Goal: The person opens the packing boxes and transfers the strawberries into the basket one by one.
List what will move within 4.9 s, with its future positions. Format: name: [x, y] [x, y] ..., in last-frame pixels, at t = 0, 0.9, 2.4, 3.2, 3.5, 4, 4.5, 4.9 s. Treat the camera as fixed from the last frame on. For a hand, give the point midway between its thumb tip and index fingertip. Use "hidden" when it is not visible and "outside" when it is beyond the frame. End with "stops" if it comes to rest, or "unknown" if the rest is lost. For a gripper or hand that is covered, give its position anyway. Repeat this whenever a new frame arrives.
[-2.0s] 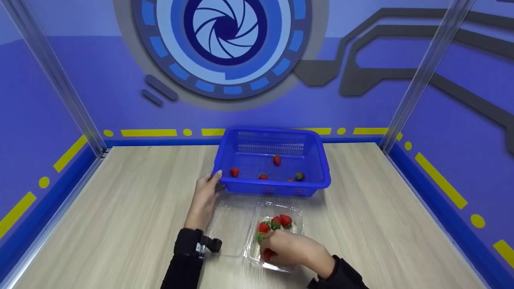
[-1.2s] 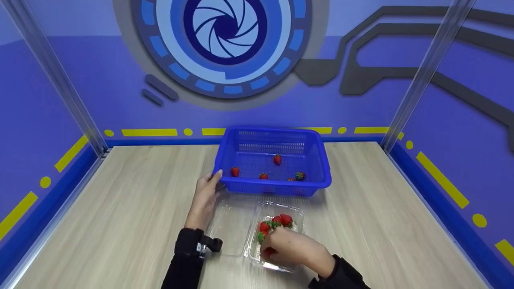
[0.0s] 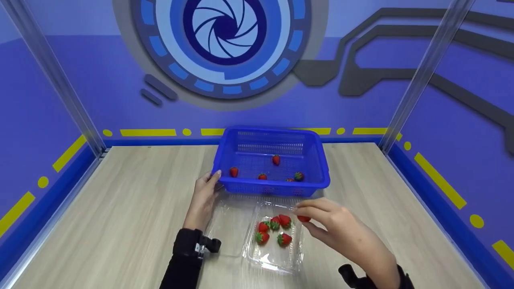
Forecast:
red strawberry: [304, 218] [308, 217] [299, 157] [270, 163] stops
right hand: [301, 223] [305, 222] [303, 165] [299, 161] [287, 176] [284, 237] [285, 242] [285, 241]

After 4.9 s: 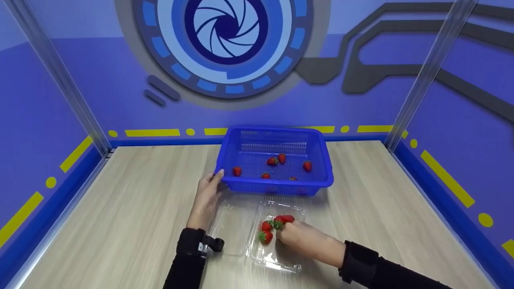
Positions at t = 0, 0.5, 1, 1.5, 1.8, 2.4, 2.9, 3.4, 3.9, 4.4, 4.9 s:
red strawberry: hidden [282, 238] [282, 233] [289, 206] [290, 204] [295, 191] [303, 166] [311, 156] [310, 159] [284, 164] [284, 164]
right hand: [288, 240] [288, 241] [286, 238] [286, 211] [287, 209] [293, 195] [304, 172] [311, 165] stops

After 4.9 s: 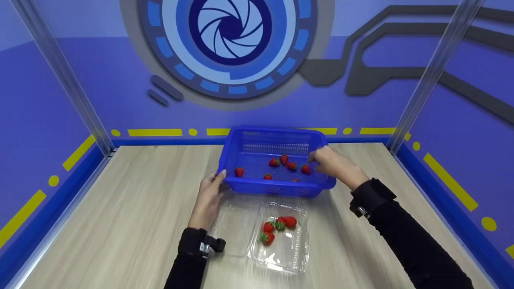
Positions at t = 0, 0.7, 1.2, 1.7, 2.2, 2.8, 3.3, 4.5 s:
red strawberry: [267, 238] [267, 238] [267, 238] [266, 243] [267, 248] [268, 247] [273, 240] [291, 196]
right hand: [315, 168] [287, 211] [271, 239] [269, 248] [268, 252] [272, 254] [275, 245] [290, 200]

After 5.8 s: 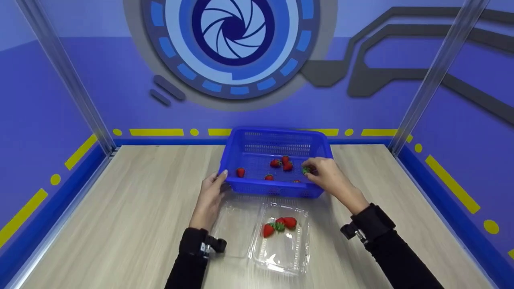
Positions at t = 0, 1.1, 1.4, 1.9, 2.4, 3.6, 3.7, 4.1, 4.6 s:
red strawberry: [308, 170] [313, 182] stops
red strawberry: [280, 224] [280, 224] [280, 224] [279, 225] [279, 228] [307, 201] [311, 200] [315, 197] [315, 196]
right hand: [307, 174] [291, 201] [281, 223] [280, 229] [280, 234] [306, 204] [310, 204] [315, 202] [314, 199]

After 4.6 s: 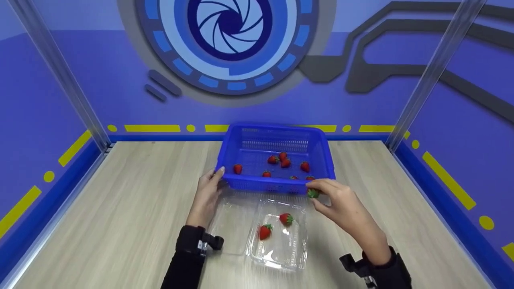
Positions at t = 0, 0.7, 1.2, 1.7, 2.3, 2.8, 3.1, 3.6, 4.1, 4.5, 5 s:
red strawberry: [313, 193] [303, 172] [302, 164] [303, 166] hidden hidden hidden hidden hidden hidden hidden
red strawberry: [286, 218] [286, 218] [286, 218] [286, 218] [286, 218] [286, 218] [284, 222] [280, 227] [280, 233] stops
right hand: [312, 195] [301, 175] [302, 168] [304, 168] [305, 175] [287, 213] [285, 226] [281, 231] [284, 238] stops

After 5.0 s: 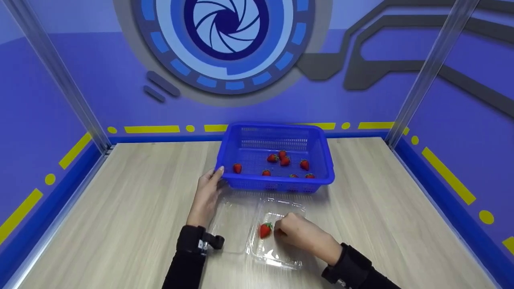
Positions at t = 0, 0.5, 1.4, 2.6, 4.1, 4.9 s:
red strawberry: [281, 232] [284, 210] [287, 199] [303, 153] hidden [302, 167]
right hand: [284, 236] [284, 215] [284, 202] [305, 162] [299, 170] [269, 234]

